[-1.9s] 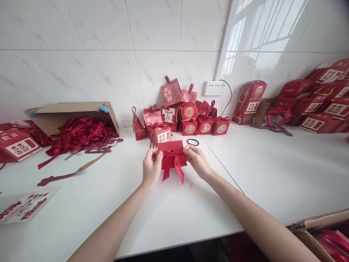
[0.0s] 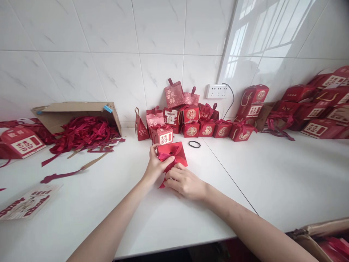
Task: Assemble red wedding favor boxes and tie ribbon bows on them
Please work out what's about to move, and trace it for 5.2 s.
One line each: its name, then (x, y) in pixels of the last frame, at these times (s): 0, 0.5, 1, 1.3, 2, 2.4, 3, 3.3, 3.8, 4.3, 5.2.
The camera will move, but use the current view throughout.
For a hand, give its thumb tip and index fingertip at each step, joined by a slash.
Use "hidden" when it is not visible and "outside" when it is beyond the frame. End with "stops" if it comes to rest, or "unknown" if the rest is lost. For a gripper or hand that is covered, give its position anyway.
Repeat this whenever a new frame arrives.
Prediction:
left hand: (173, 156)/(161, 146) (175, 156)/(163, 146) (174, 156)/(162, 146) (175, 156)/(164, 146) (177, 158)/(166, 143) (170, 150)/(165, 150) (167, 154)/(164, 157) (164, 155)/(163, 160) (164, 154)/(162, 160) (166, 153)/(160, 152) (169, 153)/(162, 144)
right hand: (167, 183)/(167, 186) (183, 156)/(190, 168) (185, 181)/(190, 188) (187, 154)/(197, 164) (183, 152)/(187, 158) (178, 153)/(183, 156) (183, 152)/(187, 156) (184, 151)/(187, 156) (186, 148)/(188, 155) (187, 148)/(188, 156) (185, 150)/(186, 153)

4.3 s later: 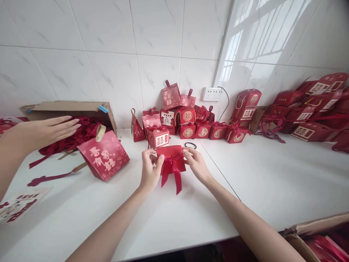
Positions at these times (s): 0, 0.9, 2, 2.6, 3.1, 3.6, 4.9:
left hand: (162, 155)/(156, 154) (165, 155)/(158, 146) (172, 162)/(160, 149) (172, 161)/(160, 150) (172, 161)/(160, 150) (172, 160)/(160, 150) (167, 157)/(161, 156)
right hand: (182, 149)/(184, 157) (181, 151)/(182, 155) (165, 188)/(171, 194) (166, 190)/(173, 196) (168, 192)/(175, 197) (171, 193)/(175, 198) (180, 153)/(181, 156)

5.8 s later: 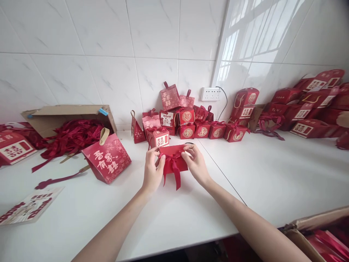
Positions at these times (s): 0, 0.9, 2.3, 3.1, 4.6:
left hand: (163, 154)/(162, 157) (166, 154)/(161, 154) (171, 158)/(164, 146) (171, 158)/(166, 146) (159, 153)/(157, 145)
right hand: (183, 153)/(183, 150) (175, 173)/(170, 174) (177, 161)/(173, 144) (174, 176)/(182, 138) (173, 174)/(177, 142)

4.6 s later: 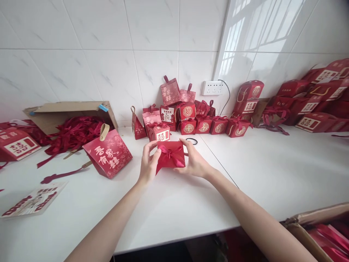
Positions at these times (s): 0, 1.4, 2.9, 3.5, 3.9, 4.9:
red favor box with ribbon bow: (171, 154) (174, 146) (173, 152) (189, 139) (191, 143) (222, 165)
left hand: (159, 148)/(158, 141) (173, 163)/(175, 164) (171, 164)/(172, 162) (138, 148)/(140, 154) (142, 159)/(141, 162) (134, 153)/(135, 161)
right hand: (174, 169)/(178, 137) (173, 163)/(187, 134) (174, 163)/(184, 136) (186, 147)/(202, 134) (186, 151)/(204, 136) (217, 178)/(249, 158)

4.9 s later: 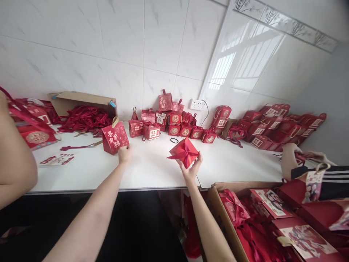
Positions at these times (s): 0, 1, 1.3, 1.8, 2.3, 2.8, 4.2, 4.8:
red favor box with ribbon bow: (185, 153) (157, 138) (157, 147) (159, 157) (156, 161) (155, 161) hidden (149, 161)
left hand: (132, 140)/(132, 146) (154, 146)/(157, 144) (153, 155)/(149, 144) (151, 149)/(151, 135) (150, 154)/(151, 145) (151, 153)/(153, 149) unknown
right hand: (181, 159)/(200, 151) (152, 154)/(172, 129) (153, 162)/(174, 133) (155, 175)/(175, 140) (154, 178)/(173, 141) (154, 178)/(170, 142) unknown

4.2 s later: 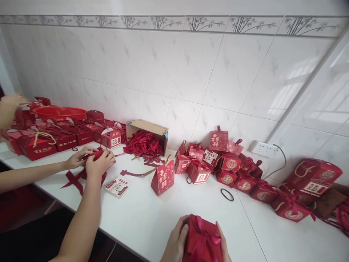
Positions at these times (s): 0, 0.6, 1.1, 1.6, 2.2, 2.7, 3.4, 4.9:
red favor box with ribbon bow: hidden (201, 228) (201, 244) (200, 244) (200, 244) (200, 244) (207, 245) outside

